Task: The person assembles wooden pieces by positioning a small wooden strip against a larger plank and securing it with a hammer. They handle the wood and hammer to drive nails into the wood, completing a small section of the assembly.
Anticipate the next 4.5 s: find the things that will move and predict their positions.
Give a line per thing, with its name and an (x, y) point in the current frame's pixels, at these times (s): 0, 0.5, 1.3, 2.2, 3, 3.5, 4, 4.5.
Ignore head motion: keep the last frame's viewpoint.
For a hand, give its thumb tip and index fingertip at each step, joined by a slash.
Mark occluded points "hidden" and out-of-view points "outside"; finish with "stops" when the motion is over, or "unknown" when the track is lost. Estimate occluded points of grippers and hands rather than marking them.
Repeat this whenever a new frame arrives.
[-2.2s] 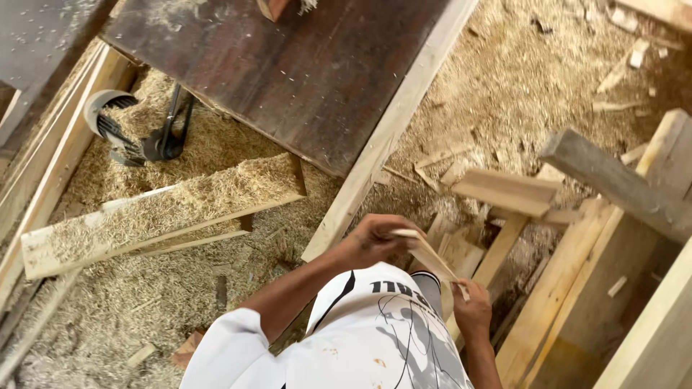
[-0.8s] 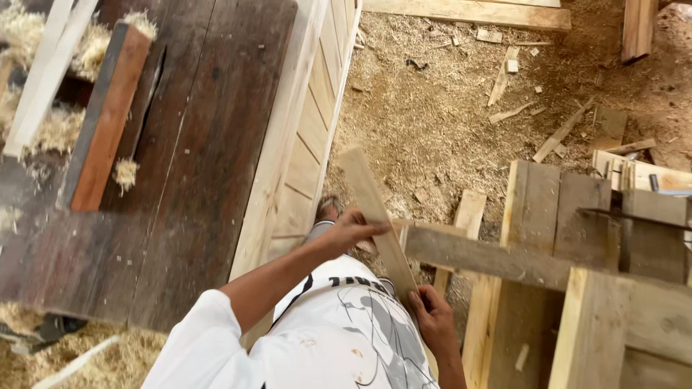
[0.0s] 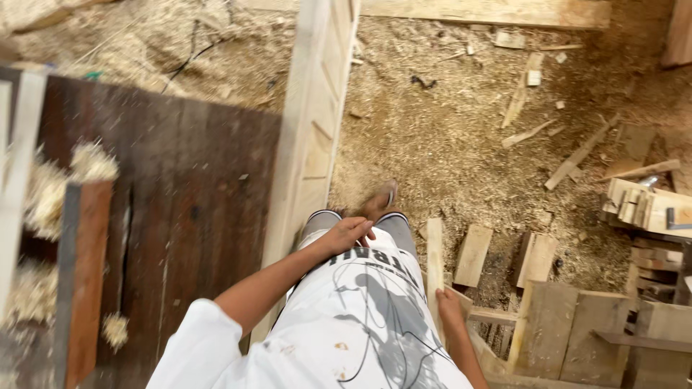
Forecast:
long thin wooden slat: (436, 270) (497, 150) outside outside outside stops
left hand: (372, 227)/(372, 238) (405, 89)/(411, 80) outside outside outside outside outside outside
right hand: (435, 285)/(433, 293) (498, 137)/(497, 145) outside outside outside outside outside outside

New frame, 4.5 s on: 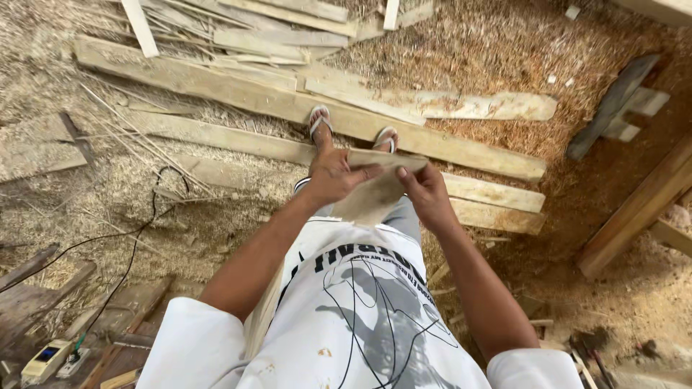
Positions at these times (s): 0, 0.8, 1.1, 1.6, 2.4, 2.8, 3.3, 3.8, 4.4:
wide flat wooden offcut: (376, 186) (412, 186) (454, 221) (504, 287) (569, 274) (531, 331) outside outside outside
left hand: (377, 177)/(381, 164) (410, 190)/(419, 184) (465, 226)/(475, 225) (512, 281)/(518, 280) (606, 279)/(595, 275) (556, 351)/(546, 330) outside outside outside
right hand: (400, 169)/(399, 167) (439, 197)/(433, 190) (479, 225)/(474, 218) (533, 314)/(534, 309) outside outside outside outside outside

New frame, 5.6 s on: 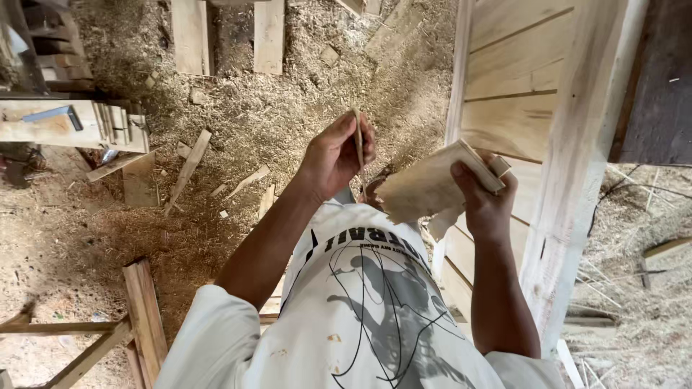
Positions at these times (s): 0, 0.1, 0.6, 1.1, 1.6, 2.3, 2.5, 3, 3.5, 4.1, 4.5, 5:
wide flat wooden offcut: (432, 184) (433, 173) (470, 17) outside outside outside outside outside hidden hidden hidden hidden
narrow jagged wooden strip: (476, 189) (472, 187) (501, 78) outside outside outside outside outside outside outside hidden hidden
left hand: (356, 113)/(363, 126) (353, 100)/(364, 113) outside/(385, 0) outside outside outside outside outside unknown
right hand: (457, 165)/(463, 157) (457, 156)/(463, 148) outside/(501, 2) outside outside outside outside outside unknown

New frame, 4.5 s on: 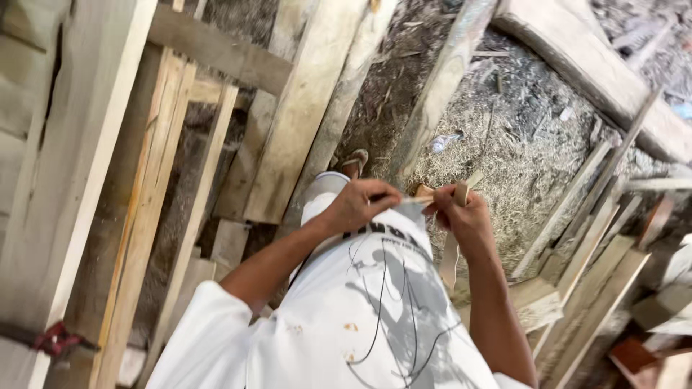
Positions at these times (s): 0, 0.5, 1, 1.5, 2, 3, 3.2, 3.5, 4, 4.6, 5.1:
wide flat wooden offcut: (413, 200) outside outside outside outside outside outside outside outside outside outside
narrow jagged wooden strip: (454, 232) outside outside outside outside outside outside outside outside hidden hidden
long steel bar clamp: hidden hidden hidden (163, 54) (163, 54) (163, 54) (163, 54) (163, 54) outside outside outside
left hand: (396, 203)/(401, 197) outside/(398, 4) outside outside outside outside outside outside outside outside outside
right hand: (439, 194)/(433, 204) outside outside outside outside outside outside outside outside outside outside

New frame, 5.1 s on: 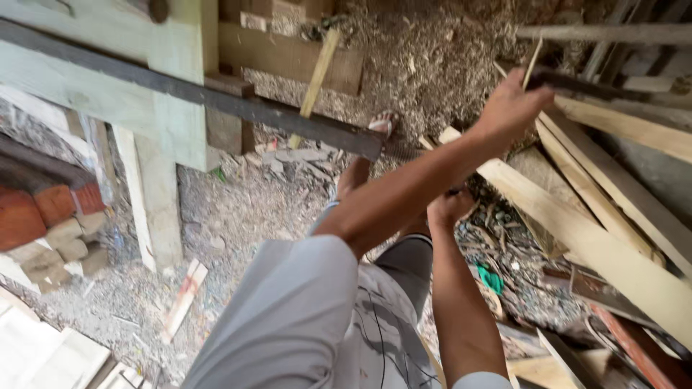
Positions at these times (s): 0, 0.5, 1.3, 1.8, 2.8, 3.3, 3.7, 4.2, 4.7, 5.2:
wide flat wooden offcut: (532, 65) (534, 175) (394, 162) (408, 148) (354, 152) (348, 150) (350, 143) (276, 147) (259, 140) (277, 137)
long steel bar clamp: (243, 108) (256, 103) (275, 107) (292, 106) (292, 106) (283, 103) (275, 97) (289, 97) (242, 75) (238, 48)
left hand: (560, 93)/(558, 76) (546, 206)/(546, 188) (411, 155)/(402, 157) (420, 139)/(429, 140) (370, 135)/(375, 134) (367, 138)/(372, 141) (367, 132)/(376, 143) (248, 137)/(269, 132) (250, 118)/(269, 117) (266, 119)/(278, 119)
right hand: (439, 165)/(439, 178) (440, 145)/(446, 160) (529, 164)/(574, 167) (533, 200)/(575, 211) (445, 234)/(456, 252) (422, 135)/(444, 140) (556, 54)/(568, 61) (574, 63)/(591, 41) (524, 93)/(537, 82) (440, 136)/(472, 123)

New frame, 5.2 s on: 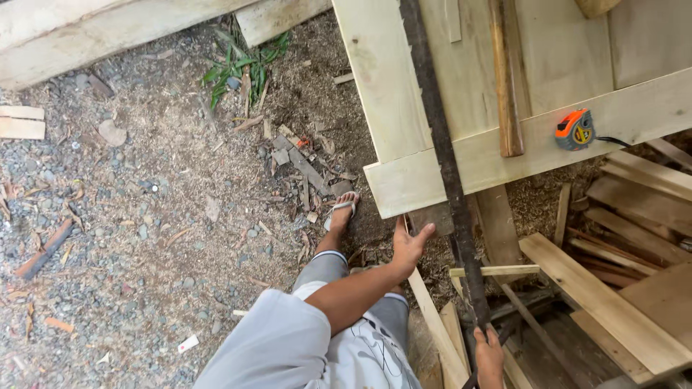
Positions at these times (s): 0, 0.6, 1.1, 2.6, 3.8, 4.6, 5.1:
wide flat wooden offcut: (407, 225) (389, 248) (419, 241) (294, 118) outside outside outside
long steel bar clamp: (443, 151) (439, 176) (406, 38) stops
left hand: (432, 224)/(408, 208) (406, 251)/(402, 252) (430, 239)/(430, 253) (264, 159)/(269, 129) outside outside outside
right hand: (476, 321)/(485, 323) (484, 319)/(482, 319) (415, 277)/(402, 283) (292, 148)/(276, 144) outside outside outside

